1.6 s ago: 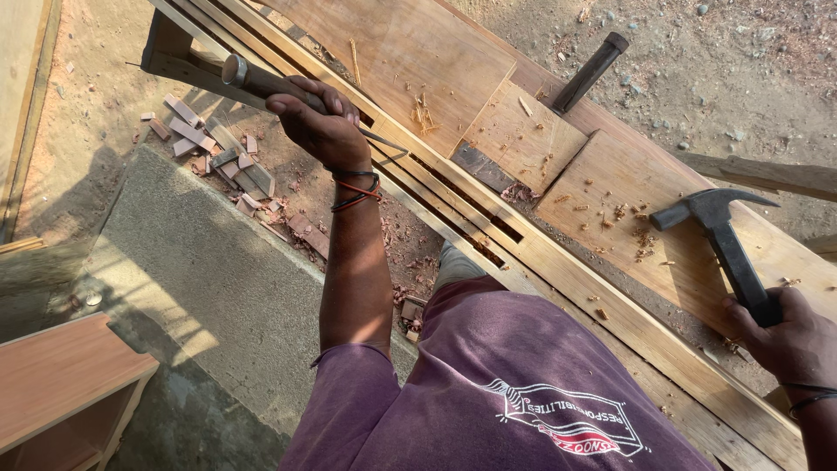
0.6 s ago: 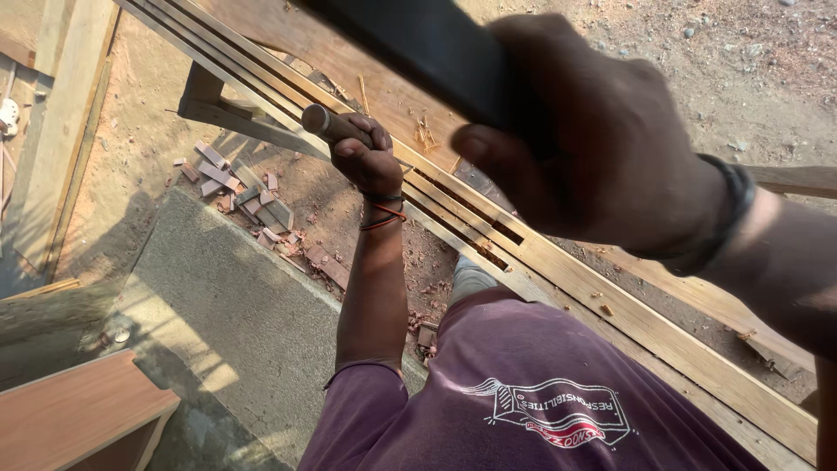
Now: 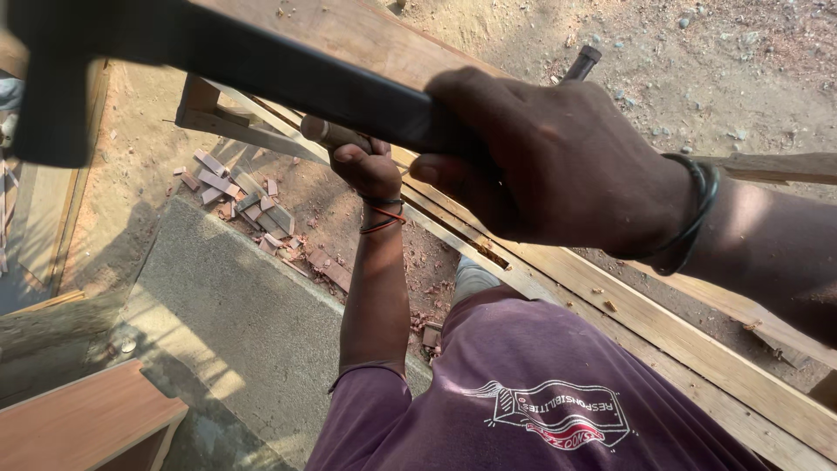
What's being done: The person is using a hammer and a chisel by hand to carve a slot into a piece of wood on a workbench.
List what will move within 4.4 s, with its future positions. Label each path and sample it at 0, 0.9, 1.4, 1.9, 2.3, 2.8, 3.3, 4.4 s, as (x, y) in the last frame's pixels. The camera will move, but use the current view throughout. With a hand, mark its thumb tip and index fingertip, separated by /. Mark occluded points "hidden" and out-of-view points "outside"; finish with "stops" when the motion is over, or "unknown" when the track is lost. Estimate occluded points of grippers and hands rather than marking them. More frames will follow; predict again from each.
black claw hammer: (268, 72) (331, 100) (266, 86) (347, 125) (380, 133) (537, 129) (734, 242) (738, 244)
wooden-handled chisel: (348, 140) (344, 143) hidden hidden hidden (328, 133) (334, 149) (309, 143)
left hand: (343, 156)/(367, 133) (343, 156)/(363, 122) (353, 154)/(368, 125) (349, 161)/(357, 122) (351, 159)/(374, 143) (311, 138)/(350, 125) (273, 135)/(318, 128) (274, 155)/(319, 131)
right hand: (437, 179)/(449, 118) (428, 182)/(447, 134) (437, 195)/(447, 134) (448, 194)/(468, 164) (454, 194)/(481, 168) (576, 206)/(591, 178) (736, 300)/(769, 305) (737, 301)/(774, 310)

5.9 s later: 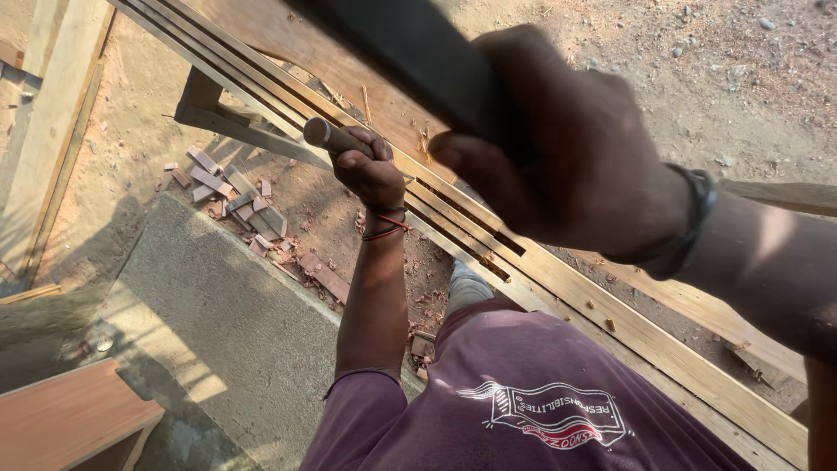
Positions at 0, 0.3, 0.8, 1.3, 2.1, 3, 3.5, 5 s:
black claw hammer: (399, 46) (383, 143) (385, 131) (260, 76) (397, 156) (417, 142) (593, 181) (597, 202)
wooden-handled chisel: (353, 147) hidden hidden hidden hidden (389, 188) (330, 130) (314, 138)
left hand: (343, 157)/(367, 139) (344, 153)/(360, 131) (347, 157)/(369, 134) (351, 165)/(376, 145) (361, 154)/(378, 151) (385, 194)/(395, 167) (291, 124)/(330, 120) (278, 141)/(329, 130)
right hand: (455, 152)/(491, 93) (456, 192)/(484, 171) (444, 184)/(476, 148) (435, 209)/(456, 141) (454, 204)/(482, 175) (495, 209)/(516, 192) (610, 242)/(632, 237) (612, 256)/(642, 253)

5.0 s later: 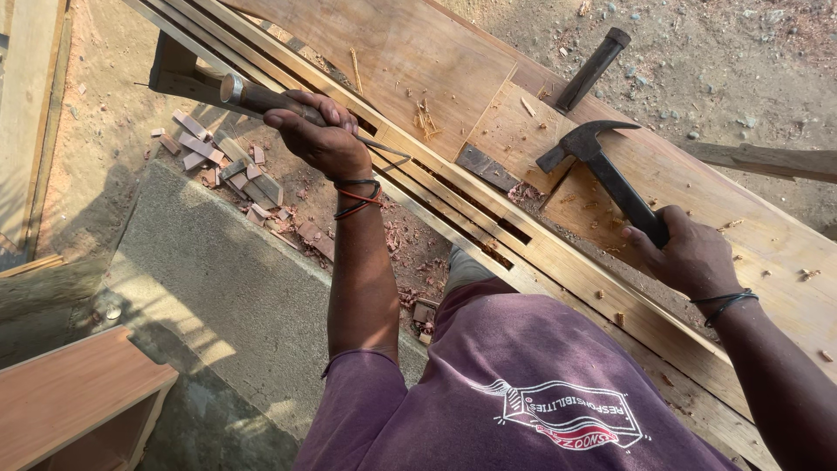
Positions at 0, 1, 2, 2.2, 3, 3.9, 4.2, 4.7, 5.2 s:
black claw hammer: (612, 179) (612, 181) (369, 121) (368, 119) (326, 95) (332, 89) (363, 126) (391, 120) (567, 138)
wooden-handled chisel: (307, 115) (315, 125) hidden hidden hidden (334, 128) (339, 129) (347, 132) (361, 141)
left hand: (267, 120)/(323, 106) (290, 137)/(327, 109) (339, 133)/(355, 100) (338, 134)/(351, 95) (346, 137)/(359, 96) (346, 139)/(365, 109) (347, 142)/(364, 109) (349, 147)/(368, 107) (355, 155)/(380, 129)
right hand: (626, 237)/(658, 233) (625, 233)/(658, 230) (447, 189)/(489, 159) (459, 188)/(497, 159) (458, 192)/(487, 140) (434, 185)/(472, 137) (454, 191)/(489, 165) (472, 195)/(513, 172) (602, 210)/(620, 194)

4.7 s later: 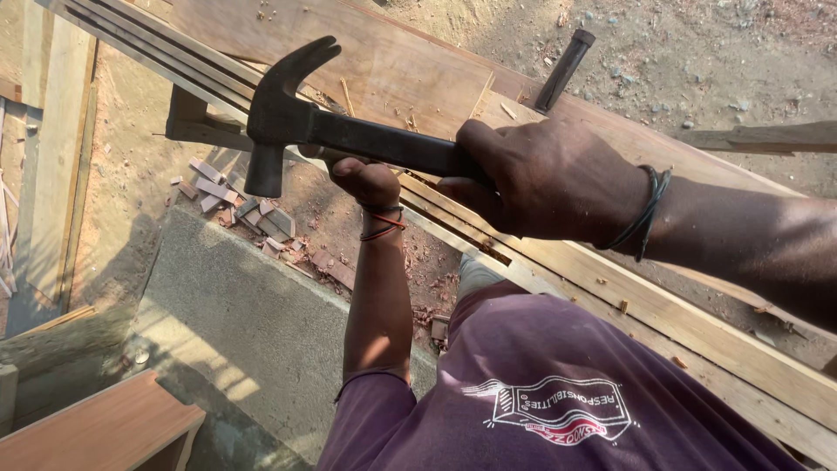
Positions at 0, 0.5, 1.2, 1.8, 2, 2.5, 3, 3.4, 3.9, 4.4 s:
black claw hammer: (366, 139) (540, 137) (767, 215) (769, 228) (764, 227) (759, 231) (742, 221) (736, 239) (740, 245) (734, 238)
wooden-handled chisel: (337, 158) (349, 164) (322, 155) (382, 200) (381, 199) (378, 197) (373, 194) (394, 214) stops
left hand: (340, 172)/(355, 134) (344, 177)/(366, 151) (288, 132)/(323, 139) (380, 220)/(368, 174) (379, 217)/(364, 172) (381, 212)/(370, 166) (374, 213)/(370, 168) (385, 219)/(394, 180) (383, 219)/(391, 185) (383, 220)/(387, 179)
right hand: (448, 197)/(484, 172) (582, 199)/(599, 182) (765, 266)/(795, 280) (761, 275)/(795, 287) (759, 274)/(797, 290) (753, 274)/(791, 282) (733, 270)/(774, 278) (738, 287)/(791, 293) (736, 286)/(783, 298) (733, 278)/(790, 283)

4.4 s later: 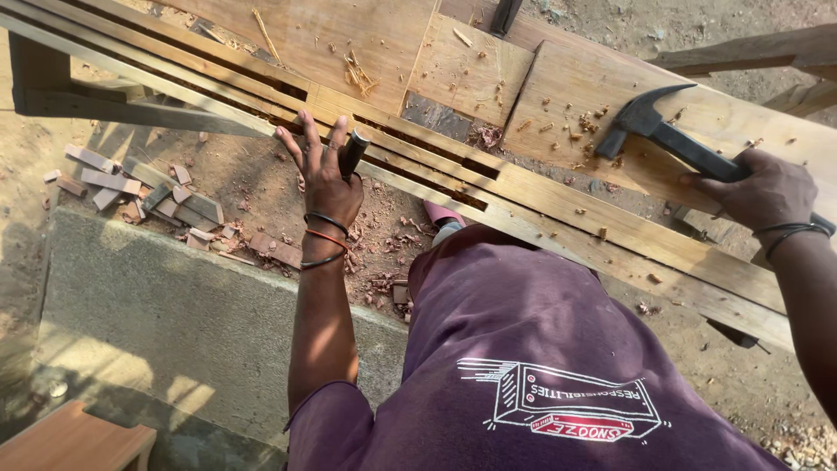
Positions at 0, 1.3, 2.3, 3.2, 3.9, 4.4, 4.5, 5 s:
black claw hammer: (687, 148) (677, 145) (688, 146) (673, 185) (667, 195) (671, 183) (674, 175) (689, 157)
wooden-handled chisel: (349, 157) (387, 163) (205, 90) (249, 98) (264, 82) (210, 97) (200, 96) (205, 92)
left hand: (344, 169)/(343, 116) (370, 187)/(369, 121) (161, 111)/(222, 79) (164, 127)/(250, 81) (179, 95)/(268, 68) (142, 121)/(201, 78) (144, 119)/(194, 77) (157, 103)/(201, 75)
right hand: (689, 185)/(737, 182) (674, 177)/(723, 182) (689, 179)/(736, 183) (676, 210)/(716, 210) (676, 219)/(711, 217) (676, 209)/(716, 209) (679, 204)/(719, 206) (691, 187)/(736, 192)

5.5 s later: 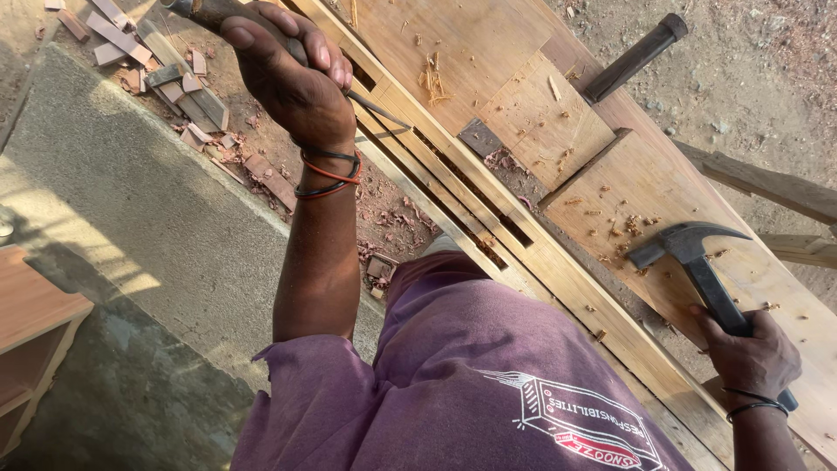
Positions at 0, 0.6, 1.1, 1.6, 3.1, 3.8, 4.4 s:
black claw hammer: (713, 290) (713, 293) (715, 282) (626, 94) (444, 57) (454, 67) (467, 85)
wooden-handled chisel: (290, 50) (296, 51) (321, 57) (354, 51) (349, 61) (333, 62) hidden
left hand: (229, 49)/(293, 32) (234, 52)/(296, 35) (276, 62)/(329, 41) (355, 62)/(380, 36) (362, 65)/(376, 53) (358, 72)/(366, 21) (359, 64)/(357, 23)
right hand: (696, 318)/(733, 345) (698, 319)/(732, 346) (702, 312)/(743, 339) (639, 217)/(667, 190) (555, 208)/(538, 88) (549, 223)/(517, 92) (543, 216)/(516, 84)

